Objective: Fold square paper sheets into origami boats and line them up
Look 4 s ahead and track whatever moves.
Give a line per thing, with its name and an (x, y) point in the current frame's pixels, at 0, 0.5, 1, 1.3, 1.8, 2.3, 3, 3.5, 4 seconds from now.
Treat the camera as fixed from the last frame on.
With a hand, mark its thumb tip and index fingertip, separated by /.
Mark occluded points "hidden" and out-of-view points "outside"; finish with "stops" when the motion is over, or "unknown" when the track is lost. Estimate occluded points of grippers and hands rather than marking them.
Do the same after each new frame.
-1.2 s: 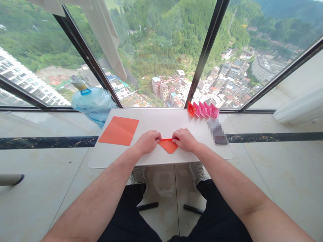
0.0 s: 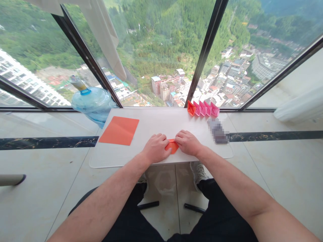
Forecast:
partly folded orange paper: (172, 145) (172, 143) (172, 141) (172, 135) (174, 134) (174, 134) (169, 133) stops
left hand: (169, 147)/(167, 147) (171, 149)/(171, 143) (171, 145)/(173, 138) (170, 137)/(172, 133) (169, 137)/(173, 135) (169, 138)/(173, 133) (171, 140)/(172, 134) (168, 141)/(170, 138) (168, 139)/(168, 134)
right hand: (177, 141)/(176, 144) (176, 141)/(176, 143) (176, 138)/(175, 139) (175, 133)/(173, 134) (181, 135)/(179, 136) (186, 135)/(184, 135) (174, 137)/(171, 133) (174, 138)/(167, 133) (175, 138)/(167, 132)

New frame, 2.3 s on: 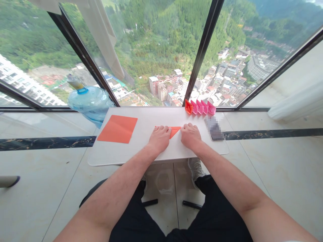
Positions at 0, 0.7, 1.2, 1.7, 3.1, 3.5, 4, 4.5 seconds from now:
left hand: (167, 135)/(171, 131) (169, 138)/(170, 132) (166, 138)/(168, 136) (166, 137)/(166, 132) (167, 138)/(165, 129) (168, 138)/(165, 129) (167, 138)/(157, 129) (171, 137)/(170, 130)
right hand: (184, 133)/(182, 133) (172, 135)/(169, 131) (172, 136)/(165, 131) (173, 136)/(165, 130) (171, 136)/(165, 130) (179, 135)/(175, 130) (186, 132)/(183, 131) (179, 130)/(175, 125)

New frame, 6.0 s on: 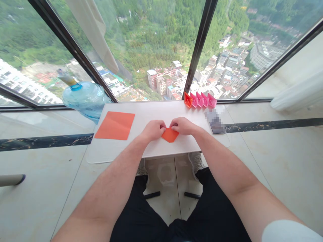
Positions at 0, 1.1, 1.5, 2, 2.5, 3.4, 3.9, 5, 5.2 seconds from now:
left hand: (163, 130)/(166, 131) (159, 130)/(161, 132) (159, 130)/(162, 132) (165, 131)/(167, 132) (162, 132)/(164, 134) (166, 131)/(169, 127) (166, 131)/(168, 128) (172, 138)/(168, 127) (172, 138)/(168, 127)
right hand: (174, 128)/(171, 129) (177, 127)/(176, 129) (180, 127)/(178, 128) (171, 129)/(171, 130) (172, 130)/(171, 132) (174, 128)/(171, 128) (175, 128)/(171, 129) stops

